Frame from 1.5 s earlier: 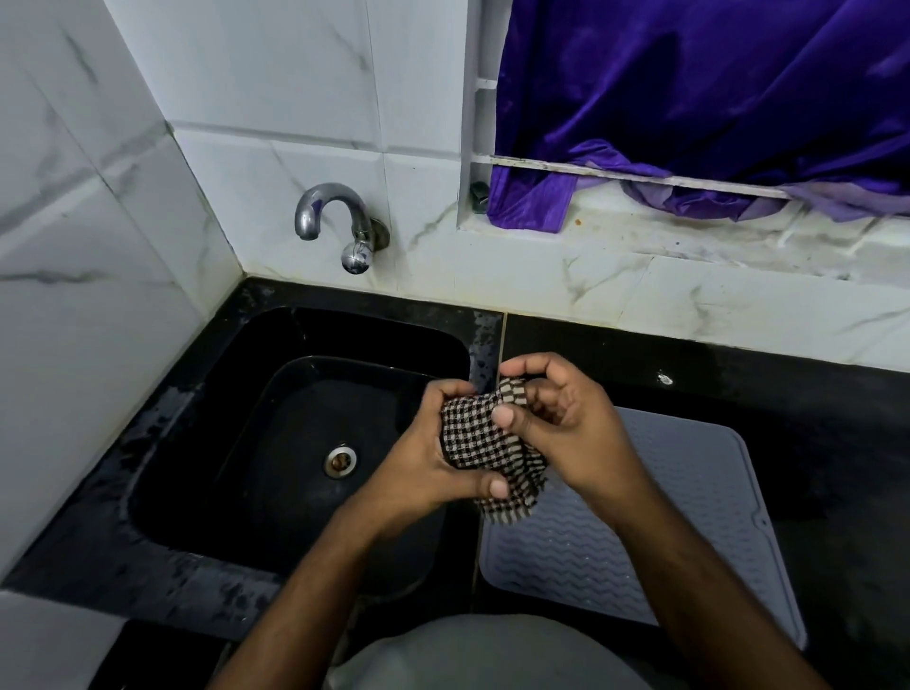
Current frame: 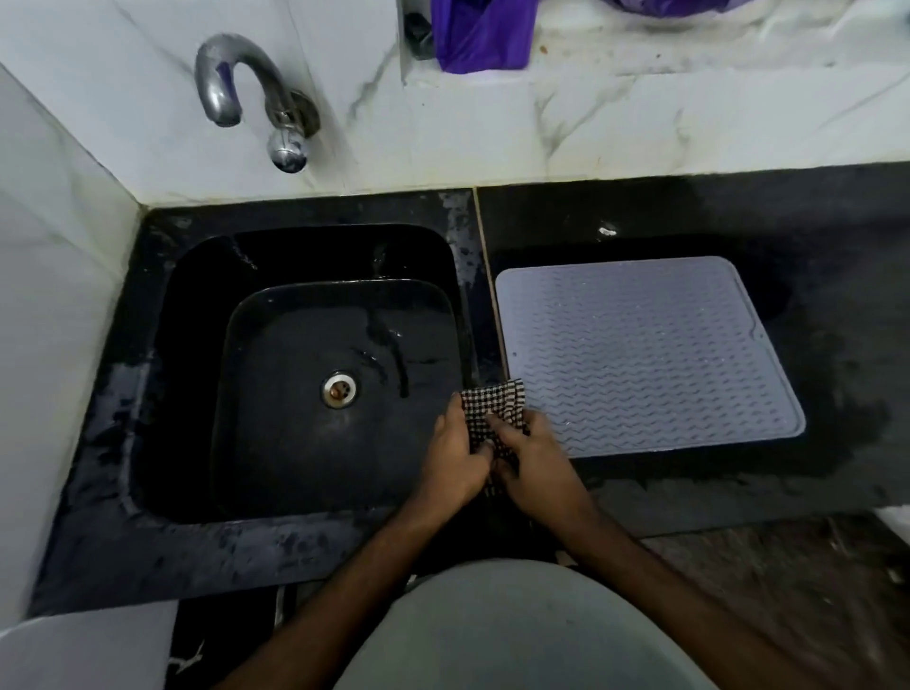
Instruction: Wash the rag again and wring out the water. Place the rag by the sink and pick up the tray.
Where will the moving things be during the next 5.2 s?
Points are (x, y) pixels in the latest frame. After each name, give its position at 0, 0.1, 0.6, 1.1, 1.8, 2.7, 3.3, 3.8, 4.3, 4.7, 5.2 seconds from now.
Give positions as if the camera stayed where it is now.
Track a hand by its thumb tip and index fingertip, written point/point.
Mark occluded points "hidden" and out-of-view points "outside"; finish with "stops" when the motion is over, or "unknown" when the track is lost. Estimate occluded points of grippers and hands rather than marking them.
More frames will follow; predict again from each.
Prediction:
black and white checkered rag: (493, 417) (491, 421) (500, 448) (523, 438) stops
grey ribbed silicone tray mat: (643, 356) (643, 356) (643, 356) (643, 356) (643, 356) (652, 354) (661, 344) (634, 293) (626, 241) (604, 254) (603, 255)
left hand: (488, 447)/(468, 397) (484, 441)/(459, 405) (493, 440)/(459, 395) (550, 404)/(522, 363) (595, 367)/(544, 344) (573, 326)/(566, 336) (577, 291)/(568, 290) (533, 255)/(517, 249) (518, 214)/(510, 211) (498, 240)/(480, 222) (491, 245)/(476, 222)
right hand: (496, 461)/(490, 416) (493, 465)/(487, 420) (511, 446)/(514, 409) (571, 411)/(571, 380) (705, 348)/(697, 327) (719, 333)/(750, 300) (735, 300)/(743, 309) (725, 222)/(716, 221) (721, 192)/(717, 185) (682, 227)/(712, 196) (679, 226)/(702, 197)

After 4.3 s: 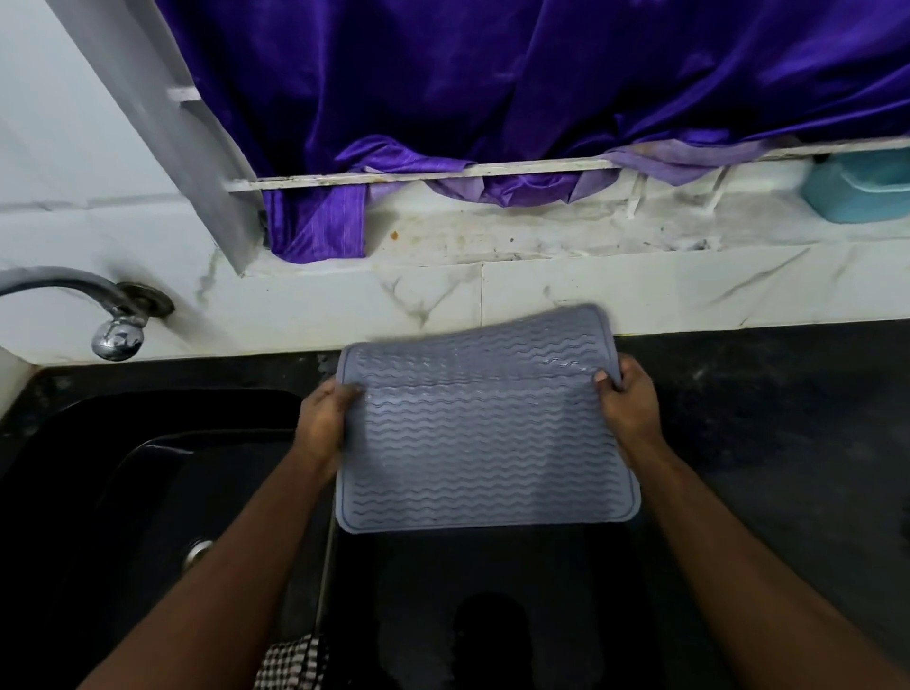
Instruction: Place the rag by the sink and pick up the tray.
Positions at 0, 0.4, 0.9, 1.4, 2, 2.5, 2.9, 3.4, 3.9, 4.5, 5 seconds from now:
left hand: (365, 396)/(367, 386) (362, 411)/(352, 388) (352, 418)/(344, 390) (405, 432)/(373, 408) (420, 441)/(379, 407) (418, 437)/(375, 400) stops
right hand: (598, 374)/(595, 364) (571, 401)/(606, 368) (566, 402)/(594, 369) (502, 419)/(521, 390) (516, 421)/(530, 388) (511, 420)/(528, 386) stops

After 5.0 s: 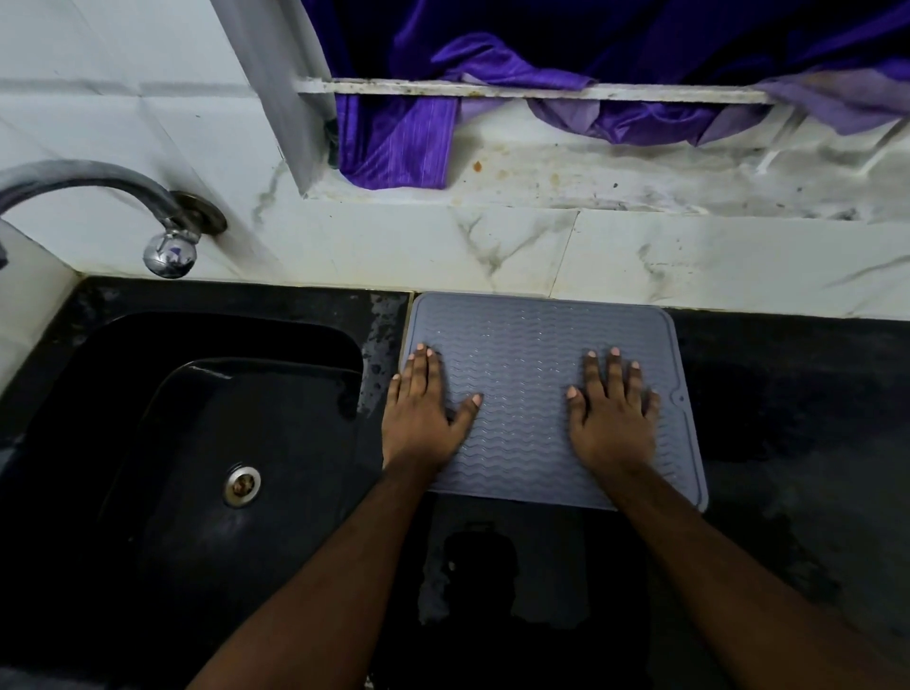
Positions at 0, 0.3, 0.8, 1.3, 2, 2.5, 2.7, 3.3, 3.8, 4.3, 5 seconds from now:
left hand: (473, 396)/(428, 351) (475, 396)/(428, 351) (476, 395)/(432, 351) (477, 394)/(430, 349) (444, 473)/(404, 429) (453, 491)/(407, 432) (452, 485)/(406, 433) (449, 479)/(400, 431) (449, 487)/(404, 438) (444, 489)/(413, 461) (442, 487)/(411, 429)
right hand: (576, 390)/(596, 356) (576, 391)/(596, 356) (578, 391)/(600, 355) (574, 390)/(597, 353) (454, 463)/(459, 418) stops

